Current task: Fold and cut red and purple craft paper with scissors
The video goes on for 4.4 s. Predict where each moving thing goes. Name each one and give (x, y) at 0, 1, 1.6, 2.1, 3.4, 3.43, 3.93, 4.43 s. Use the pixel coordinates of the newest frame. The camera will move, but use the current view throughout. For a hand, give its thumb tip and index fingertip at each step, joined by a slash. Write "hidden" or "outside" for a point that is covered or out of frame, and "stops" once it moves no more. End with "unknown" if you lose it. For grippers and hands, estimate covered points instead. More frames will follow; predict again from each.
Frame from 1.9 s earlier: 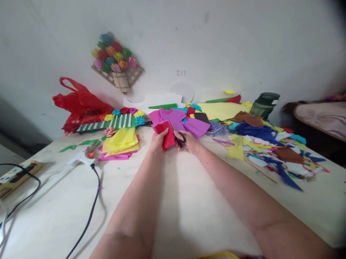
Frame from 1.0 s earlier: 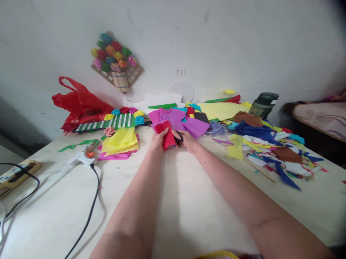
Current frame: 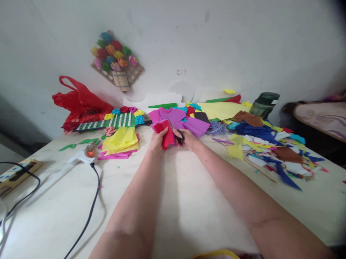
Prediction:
left hand: (170, 128)/(168, 128) (171, 128)/(170, 127) (170, 129)/(169, 128) (169, 127)/(167, 127) (160, 125)/(160, 125) stops
right hand: (173, 130)/(175, 137) (174, 128)/(176, 134) (174, 130)/(177, 134) (177, 128)/(175, 132) (172, 143)/(177, 138) stops

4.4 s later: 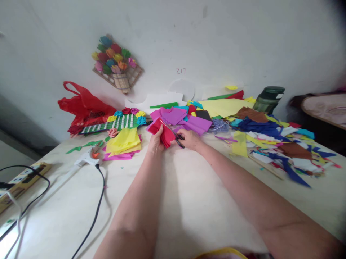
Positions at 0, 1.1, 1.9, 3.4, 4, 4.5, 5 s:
red paper square: (164, 133) (164, 132) (167, 133) (177, 129) (177, 128) (174, 130) (173, 139)
black-handled scissors: (176, 135) hidden (186, 138) hidden hidden hidden hidden
purple paper square: (152, 124) (152, 123) (159, 121) (174, 115) (175, 114) hidden hidden
left hand: (163, 126)/(163, 125) (162, 125)/(163, 125) (168, 127)/(167, 125) (175, 134)/(174, 132) (174, 134)/(175, 133) (173, 135)/(171, 129) (168, 140)/(165, 132)

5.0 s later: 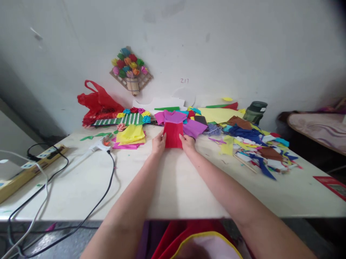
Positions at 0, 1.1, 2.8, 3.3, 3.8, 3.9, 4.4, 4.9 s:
red paper square: (173, 135) (172, 141) (172, 141) (173, 141) (173, 143) (174, 142) (178, 143) (178, 139)
left hand: (169, 135)/(167, 129) (168, 135)/(168, 133) (170, 139)/(169, 135) (171, 139)/(169, 135) (172, 139)/(170, 135) (172, 139)/(171, 135) (175, 140)/(175, 139) (174, 140)/(172, 142)

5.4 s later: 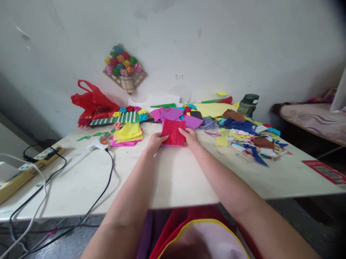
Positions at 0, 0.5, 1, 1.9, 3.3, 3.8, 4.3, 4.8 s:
red paper square: (174, 132) (175, 130) (172, 134) (173, 134) (177, 132) (179, 130) (193, 120) (184, 134)
purple paper square: (173, 145) (165, 142) (160, 135) (161, 134) hidden (135, 130) stops
left hand: (171, 136)/(170, 135) (166, 129)/(169, 133) (159, 126)/(163, 131) (161, 131)/(160, 135) unknown
right hand: (179, 129)/(181, 132) (180, 129)/(183, 135) (177, 131)/(182, 136) (179, 131)/(184, 136) (183, 128)/(185, 134) (185, 127)/(185, 130) (199, 122)/(199, 122) (187, 132)/(187, 131)

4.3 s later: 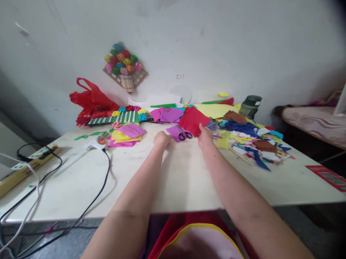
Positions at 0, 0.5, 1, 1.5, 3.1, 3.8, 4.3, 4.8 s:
red paper square: (194, 121) (184, 135) (175, 142) (178, 146) (171, 140) (183, 130) (196, 124) (179, 133)
black-handled scissors: (183, 134) (183, 134) (183, 134) (183, 133) (206, 135) (210, 138) stops
left hand: (172, 137)/(168, 140) (171, 130)/(169, 135) (171, 137)/(170, 138) (173, 137)/(172, 137) (163, 135)/(161, 134) (169, 130)/(172, 130) (177, 139)/(175, 137) (167, 128)/(166, 125)
right hand: (199, 123)/(199, 124) (187, 133)/(187, 133) (184, 129)/(184, 136) (183, 135)/(185, 133) (205, 136)/(207, 134) (188, 125)/(188, 124) (201, 123)/(201, 121) (181, 127)/(181, 128)

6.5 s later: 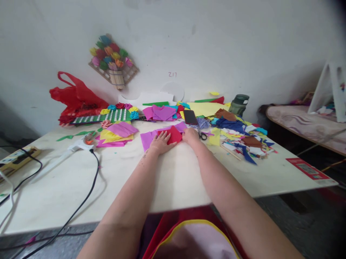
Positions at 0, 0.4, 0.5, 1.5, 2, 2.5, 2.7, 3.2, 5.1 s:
red paper square: (171, 135) (172, 136) (174, 136) (176, 137) (181, 131) (169, 127) (165, 126) (181, 128) (164, 135)
long purple paper strip: (165, 129) (179, 129) (182, 129) (183, 130) (172, 136) (176, 135) (182, 132) (171, 138) (188, 132)
left hand: (177, 143)/(170, 134) (177, 143)/(171, 134) (178, 143)/(173, 135) (157, 138)/(155, 137) (151, 135)/(149, 131) (159, 140)/(152, 136) (155, 141)/(153, 139) (152, 137)/(152, 137) (159, 135)/(158, 133)
right hand: (184, 134)/(184, 133) (201, 127)/(202, 126) (206, 128)/(208, 123) (183, 134)/(183, 132) (188, 126)/(186, 129) unknown

